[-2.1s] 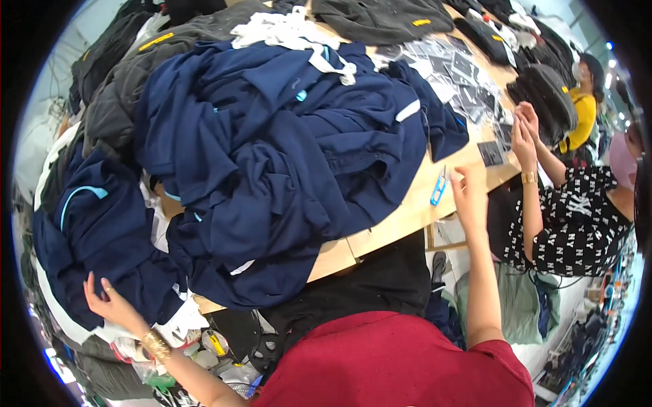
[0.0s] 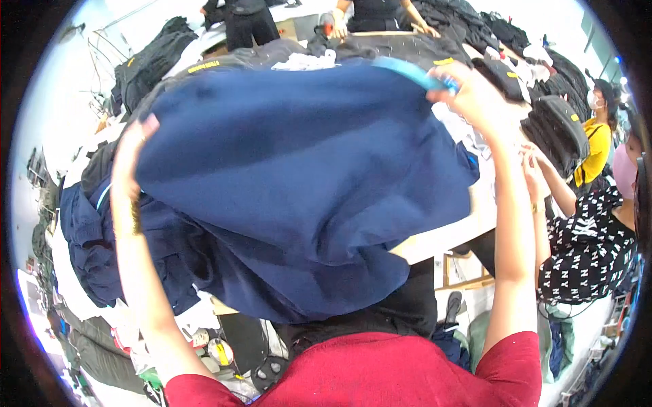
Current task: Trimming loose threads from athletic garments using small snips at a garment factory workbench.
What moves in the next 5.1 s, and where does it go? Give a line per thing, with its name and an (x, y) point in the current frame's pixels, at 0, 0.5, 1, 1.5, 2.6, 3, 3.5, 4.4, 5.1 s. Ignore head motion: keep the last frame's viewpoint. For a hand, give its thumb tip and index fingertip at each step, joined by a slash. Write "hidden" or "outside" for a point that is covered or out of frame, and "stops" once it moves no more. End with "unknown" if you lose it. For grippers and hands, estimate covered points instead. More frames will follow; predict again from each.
blue-handled thread snips: (446, 83) (433, 185) (407, 184) (412, 191) (414, 242) (404, 244) (402, 242) (402, 242) (418, 238)
navy shorts with light blue stripes and logo: (306, 183) (310, 223) (302, 223) (299, 230) (310, 235) (310, 234) (309, 232) (308, 232) (297, 234)
left hand: (146, 126)/(151, 116) (226, 209)/(219, 197) (355, 203)/(358, 199) (350, 224)/(353, 228) (388, 226)/(388, 225) (390, 228)/(392, 228) (390, 229)/(393, 225) (391, 230)/(394, 225) (373, 224)/(373, 217)
right hand: (432, 96)/(435, 77) (412, 189)/(413, 182) (381, 194)/(381, 179) (391, 199)/(392, 206) (403, 243)/(413, 229) (398, 244)/(403, 241) (396, 240)/(403, 240) (399, 241)/(403, 242) (400, 238)/(398, 235)

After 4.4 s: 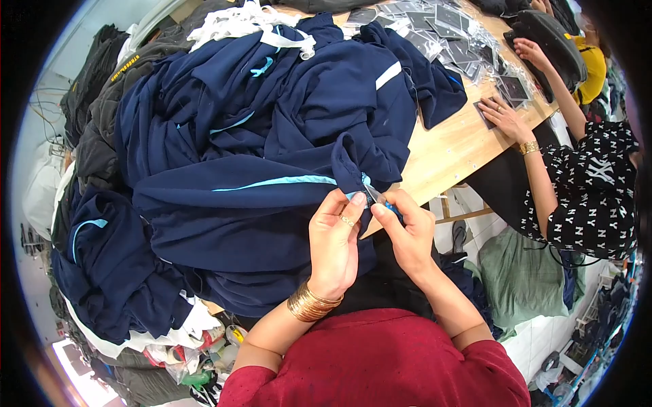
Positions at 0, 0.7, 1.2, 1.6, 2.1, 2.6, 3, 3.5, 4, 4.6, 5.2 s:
blue-handled thread snips: (380, 201) (396, 197) (391, 183) (384, 185) (364, 186) (389, 260) (390, 282) (456, 227) (333, 174) (337, 204) (371, 254)
navy shorts with light blue stripes and logo: (261, 216) (251, 220) (245, 223) (241, 223) (236, 220) (244, 226) (252, 227) (253, 228) (242, 217) (237, 213) (244, 213)
left hand: (358, 197)/(361, 189) (330, 196)/(330, 186) (336, 224)/(332, 200) (322, 224)/(308, 192) (308, 244)/(302, 213) (229, 245)/(213, 247) (226, 253)/(208, 262) (196, 252)/(185, 244) (217, 197)/(216, 194) (268, 227)/(273, 226) (277, 225)/(289, 203)
right hand: (373, 206)/(380, 204) (372, 204)/(370, 200) (360, 196)/(369, 201) (356, 201)/(362, 204) (342, 225)/(344, 213) (359, 244)/(346, 240) (357, 246)/(355, 249) (409, 195)/(423, 195) (310, 175)/(306, 159) (311, 214)/(312, 202) (365, 244)/(345, 233)

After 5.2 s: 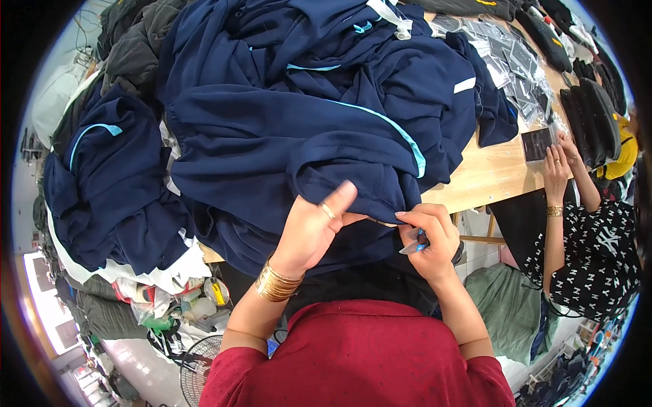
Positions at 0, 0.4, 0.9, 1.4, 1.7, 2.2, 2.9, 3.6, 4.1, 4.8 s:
blue-handled thread snips: (417, 242) (428, 224) (407, 210) (411, 201) (433, 178) (405, 210) (412, 207) (400, 213) stops
left hand: (344, 184)/(357, 166) (348, 205)/(352, 191) (348, 201)/(357, 187) (366, 207)/(368, 193) (362, 203)/(361, 193) (362, 204)/(364, 197) (360, 206)/(363, 196) (356, 202)/(364, 192) (359, 202)/(367, 193) (358, 200)/(369, 194)
right hand: (410, 231)/(401, 214) (392, 212)/(395, 201) (373, 205)/(377, 187) (383, 196)/(383, 187) (396, 191)/(397, 185) (386, 218)/(404, 202) (390, 214)/(411, 195) (391, 219)/(405, 202) (391, 218)/(406, 201) (385, 219)/(403, 200)

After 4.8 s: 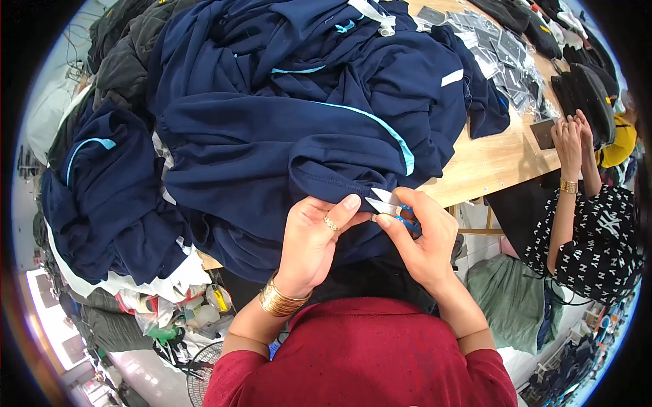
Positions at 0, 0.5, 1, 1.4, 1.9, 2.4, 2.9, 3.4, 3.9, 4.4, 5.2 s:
blue-handled thread snips: (392, 208) (390, 205) (395, 205) (391, 205) (401, 199) (390, 206) (395, 204) (389, 207) (412, 205) (412, 185) (530, 128)
navy shorts with light blue stripes and logo: (277, 171) (281, 168) (278, 169) (279, 168) (280, 169) (280, 169) (279, 170) (279, 169) (277, 170) (266, 170) (261, 182)
left hand: (348, 198)/(360, 191) (352, 201)/(367, 191) (350, 202)/(360, 192) (356, 208)/(359, 193) (350, 206)/(355, 194) (348, 207)/(355, 197) (348, 208)/(354, 198) (346, 208)/(353, 200) (344, 206)/(351, 196) (328, 229)/(329, 233) (159, 114)/(172, 109)
right hand: (378, 216)/(394, 196) (377, 212)/(393, 195) (383, 213)/(399, 193) (377, 212)/(394, 193) (388, 206)/(399, 192) (378, 214)/(393, 196) (385, 211)/(397, 196) (379, 214)/(393, 196) (385, 209)/(399, 181) (388, 186)/(392, 163) (509, 118)/(511, 105)

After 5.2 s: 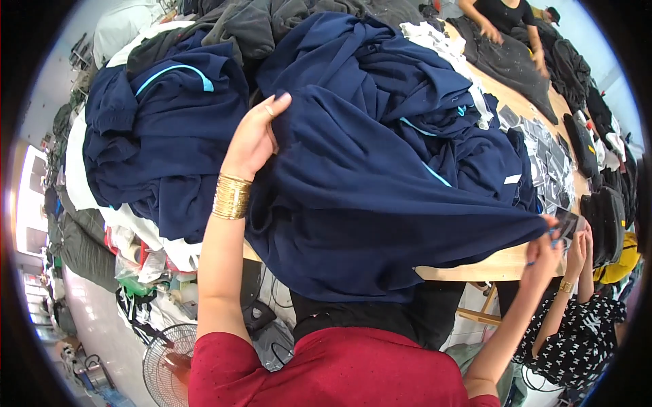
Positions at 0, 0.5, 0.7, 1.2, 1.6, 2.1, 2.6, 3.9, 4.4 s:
blue-handled thread snips: (556, 234) (635, 208) (535, 245) (504, 238) (530, 257) (501, 277) (490, 261) (501, 213) (477, 228)
navy shorts with light blue stripes and logo: (357, 203) (432, 64) (429, 132) (403, 146) (397, 160) (386, 170) (392, 167) (403, 177) (408, 174)
right hand: (545, 223)/(549, 213) (624, 190)/(627, 175) (539, 239)/(539, 231) (495, 235)/(494, 233) (527, 248)/(525, 251) (493, 273)/(493, 272) (481, 254)/(478, 252) (487, 205)/(488, 203) (454, 222)/(469, 206)

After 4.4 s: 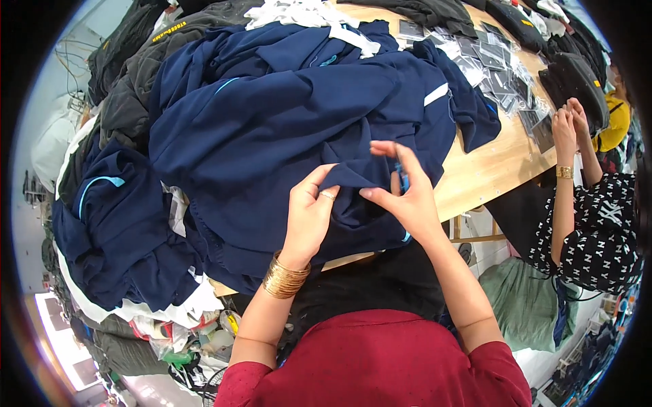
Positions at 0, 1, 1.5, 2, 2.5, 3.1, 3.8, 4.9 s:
blue-handled thread snips: (400, 177) (429, 163) (427, 167) (455, 111) (333, 192) (411, 191) (408, 184) (373, 230)
navy shorts with light blue stripes and logo: (290, 163) (291, 178) (290, 174) (297, 170) (269, 170) (266, 184) (267, 182) (252, 189)
left hand: (338, 182)/(346, 164) (313, 183)/(309, 201) (319, 184)/(321, 195) (359, 214)/(348, 204) (305, 180)/(311, 155) (269, 202)/(275, 198) (274, 212)/(282, 207) (272, 214)/(305, 213)
right hand: (369, 184)/(377, 158) (406, 166)/(403, 177) (403, 173)/(402, 183) (430, 118)/(427, 120) (333, 178)/(327, 167) (389, 188)/(389, 182) (387, 189)/(388, 194) (343, 226)/(341, 212)

